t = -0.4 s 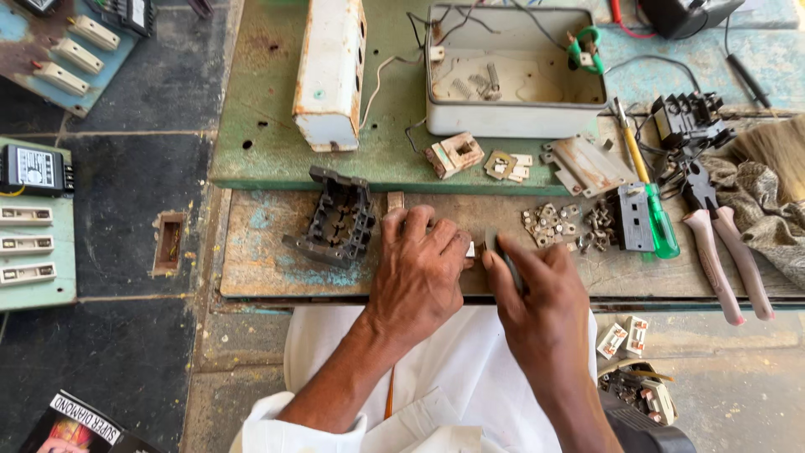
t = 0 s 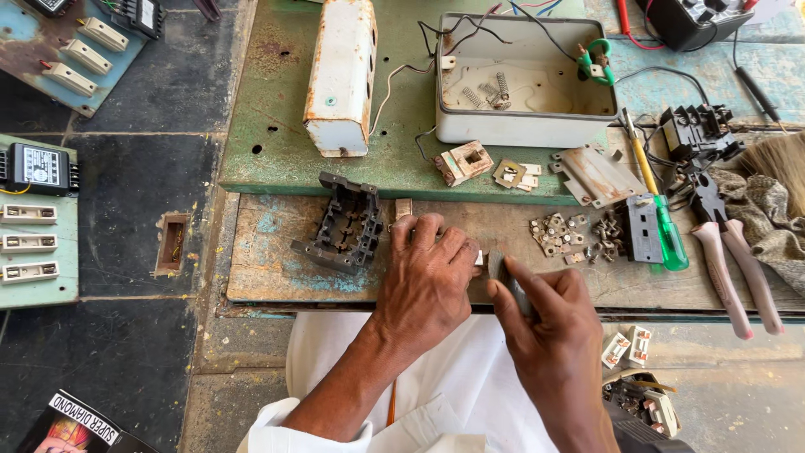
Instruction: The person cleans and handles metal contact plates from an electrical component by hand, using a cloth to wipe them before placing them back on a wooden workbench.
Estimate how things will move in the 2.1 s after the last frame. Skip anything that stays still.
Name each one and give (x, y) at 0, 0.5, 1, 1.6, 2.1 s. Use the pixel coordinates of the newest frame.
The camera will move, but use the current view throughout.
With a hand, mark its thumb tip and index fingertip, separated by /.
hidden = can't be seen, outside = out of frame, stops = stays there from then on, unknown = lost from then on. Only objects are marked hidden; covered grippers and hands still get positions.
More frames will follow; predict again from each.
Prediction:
flat grey metal file: (504, 279) (502, 277) (498, 261) (502, 258) (716, 247)
small metal contact plate: (481, 258) (482, 257) (479, 258) (472, 259) (522, 234)
left hand: (461, 268)/(466, 257) (470, 263)/(468, 252) (472, 267)/(470, 253) (466, 269)/(462, 254) (531, 244)/(526, 224)
right hand: (490, 290)/(510, 261) (493, 291)/(508, 260) (494, 275)/(508, 244) (490, 266)/(505, 235) (699, 235)/(717, 216)

